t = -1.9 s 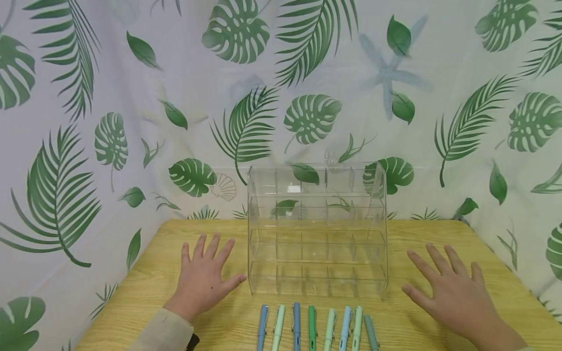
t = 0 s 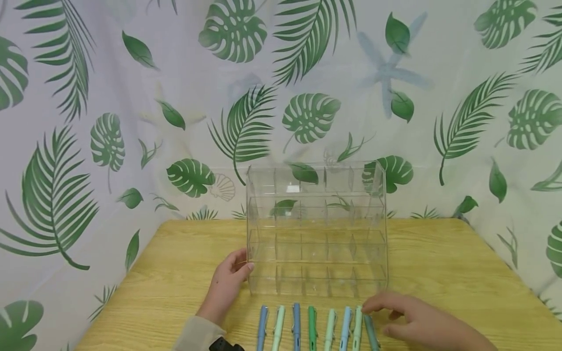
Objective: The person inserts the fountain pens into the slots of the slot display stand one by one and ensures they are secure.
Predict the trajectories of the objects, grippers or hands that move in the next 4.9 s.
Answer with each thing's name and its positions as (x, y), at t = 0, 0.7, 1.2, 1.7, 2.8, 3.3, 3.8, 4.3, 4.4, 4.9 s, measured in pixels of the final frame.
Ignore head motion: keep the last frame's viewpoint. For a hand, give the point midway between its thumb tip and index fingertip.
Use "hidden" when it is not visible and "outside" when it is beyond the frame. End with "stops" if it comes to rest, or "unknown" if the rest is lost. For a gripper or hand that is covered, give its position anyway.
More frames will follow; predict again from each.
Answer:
gray-green fountain pen: (372, 335) (373, 337) (379, 337) (378, 338) (393, 327) (389, 299) (390, 269) (382, 224) (379, 216) (368, 192)
right hand: (373, 303) (374, 314) (374, 314) (377, 318) (394, 300) (398, 271) (399, 245) (393, 207) (391, 201) (381, 178)

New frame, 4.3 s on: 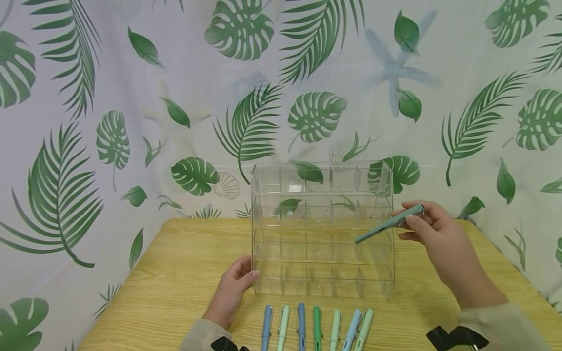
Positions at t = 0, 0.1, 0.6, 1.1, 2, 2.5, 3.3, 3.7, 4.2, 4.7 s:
gray-green fountain pen: (389, 224) (387, 217) (375, 192) (363, 195) (357, 203) stops
right hand: (401, 207) (399, 201) (389, 178) (376, 182) (365, 192) (368, 190) (376, 191) (381, 196) (389, 203) (392, 224)

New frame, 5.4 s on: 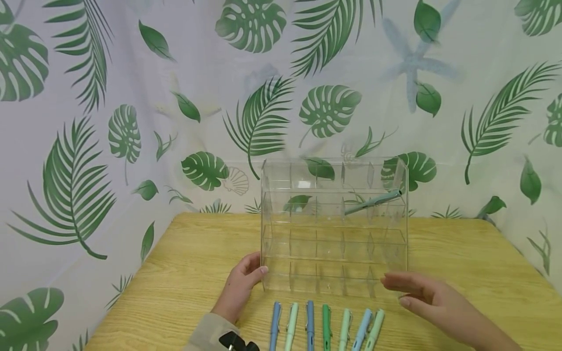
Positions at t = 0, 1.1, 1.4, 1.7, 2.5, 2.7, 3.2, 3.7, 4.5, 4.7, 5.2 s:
light green fountain pen: (374, 333) (376, 336) (377, 339) (376, 341) (383, 338) (386, 334) (386, 329) (372, 320) (367, 249) (366, 238) (365, 207)
right hand: (391, 275) (383, 305) (382, 311) (384, 314) (395, 310) (397, 305) (395, 297) (386, 282) (385, 231) (385, 221) (384, 196)

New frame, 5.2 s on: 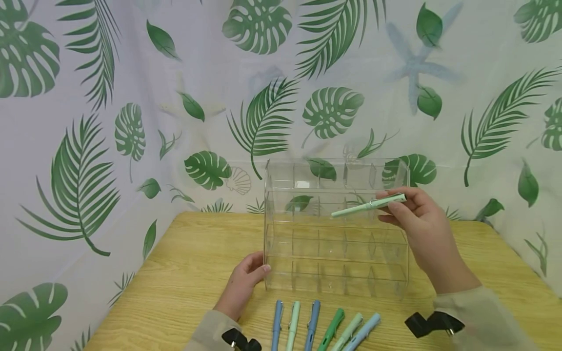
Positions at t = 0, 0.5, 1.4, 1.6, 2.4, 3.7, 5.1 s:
light green fountain pen: (369, 206) (359, 188) (343, 200) stops
right hand: (386, 196) (375, 179) (354, 189) (353, 190) (355, 186) (371, 198) (387, 250)

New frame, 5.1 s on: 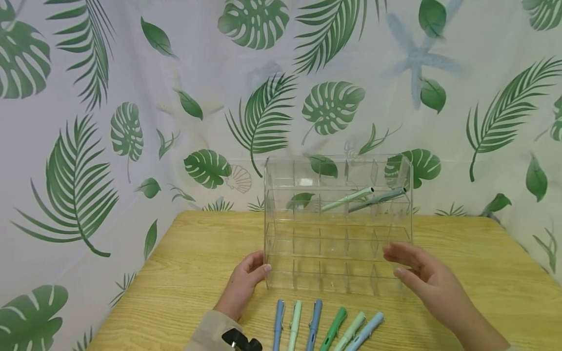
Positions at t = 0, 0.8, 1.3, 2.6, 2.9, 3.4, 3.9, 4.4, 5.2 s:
light blue fountain pen: (364, 334) (364, 334) (364, 334) (367, 338) (369, 337) (371, 336) (375, 330) (374, 315) (349, 257)
right hand: (390, 248) (381, 285) (380, 300) (377, 313) (380, 312) (383, 309) (387, 301) (380, 283) (363, 235)

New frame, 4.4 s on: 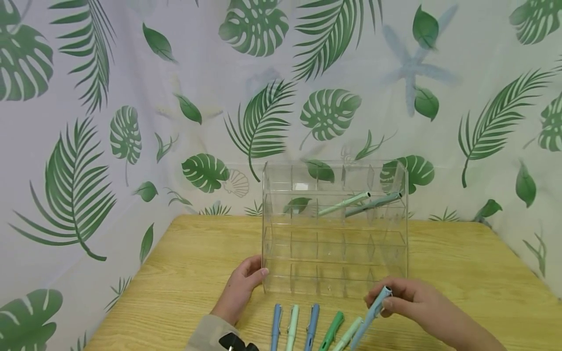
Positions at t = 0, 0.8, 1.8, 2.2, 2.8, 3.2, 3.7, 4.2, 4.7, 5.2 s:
light blue fountain pen: (371, 318) (346, 260) (331, 214) (328, 195) (322, 190) (317, 201) stops
right hand: (376, 286) (360, 238) (347, 201) (344, 184) (336, 181) (329, 191) (332, 189) (335, 191) (341, 196) (350, 209)

